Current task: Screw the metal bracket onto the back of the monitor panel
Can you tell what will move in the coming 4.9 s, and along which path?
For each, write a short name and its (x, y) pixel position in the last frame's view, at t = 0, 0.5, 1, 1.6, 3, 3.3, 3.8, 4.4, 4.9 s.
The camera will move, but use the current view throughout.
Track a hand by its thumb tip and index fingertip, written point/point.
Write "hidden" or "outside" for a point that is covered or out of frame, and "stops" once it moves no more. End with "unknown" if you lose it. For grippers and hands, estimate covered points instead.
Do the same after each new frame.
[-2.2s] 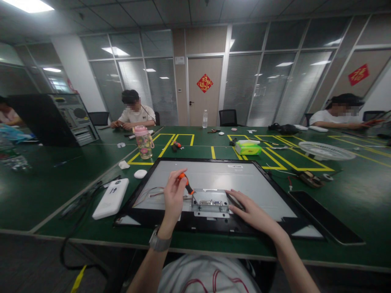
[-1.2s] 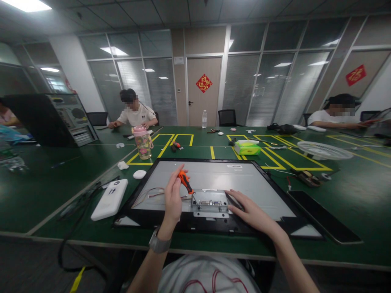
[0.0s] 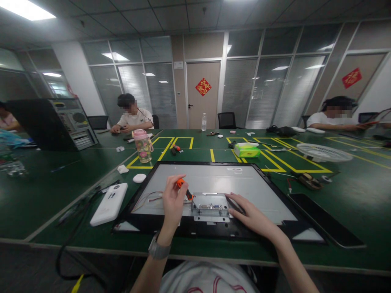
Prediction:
orange and black screwdriver: (187, 193) (188, 191) (187, 191) (191, 194) (198, 194) (186, 188) (179, 186) stops
left hand: (185, 182)/(185, 176) (180, 182)/(184, 174) (178, 181)/(182, 171) (185, 183)/(188, 177) (194, 188)/(192, 176) (177, 182)/(176, 173) (167, 182)/(166, 174) (166, 183)/(166, 178) (167, 182)/(168, 178)

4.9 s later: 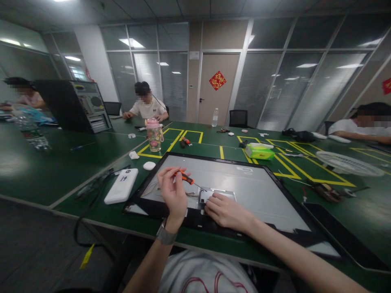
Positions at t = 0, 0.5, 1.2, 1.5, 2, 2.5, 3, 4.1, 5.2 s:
orange and black screwdriver: (190, 181) (190, 181) (194, 184) (194, 186) (197, 187) (204, 189) (208, 187) (201, 185) (202, 186)
left hand: (180, 173)/(180, 169) (180, 173)/(181, 170) (185, 175)/(187, 172) (188, 177)/(191, 173) (195, 181)/(198, 177) (204, 182)/(205, 173) (209, 176)/(215, 175) (196, 170)/(203, 169) (202, 176)/(203, 171)
right hand: (205, 211)/(210, 215) (205, 211)/(209, 216) (217, 214)/(207, 212) (218, 213)/(208, 212) (217, 212)/(209, 213) (217, 213)/(208, 211) (237, 199)/(228, 194) (235, 208)/(233, 193) (235, 207)/(233, 193)

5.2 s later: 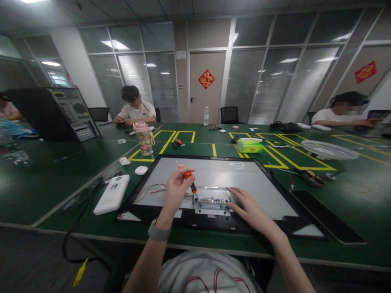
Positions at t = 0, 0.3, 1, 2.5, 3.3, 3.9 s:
left hand: (192, 176)/(193, 171) (191, 174)/(194, 166) (187, 173)/(191, 163) (184, 171)/(190, 165) (189, 174)/(192, 167) (187, 173)/(192, 167)

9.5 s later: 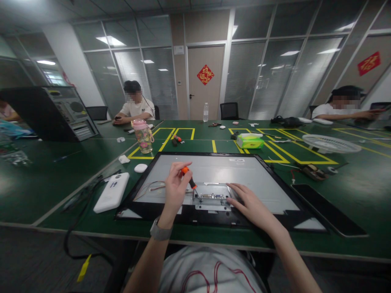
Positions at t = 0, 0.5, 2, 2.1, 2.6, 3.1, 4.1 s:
orange and black screwdriver: (191, 181) (191, 181) (200, 179) (204, 179) (212, 181) (218, 182) (218, 182)
left hand: (189, 171)/(191, 163) (188, 170)/(190, 164) (197, 173)/(191, 162) (203, 174)/(196, 164) (213, 179)/(209, 168) (220, 181)/(223, 170) (223, 173)/(225, 165)

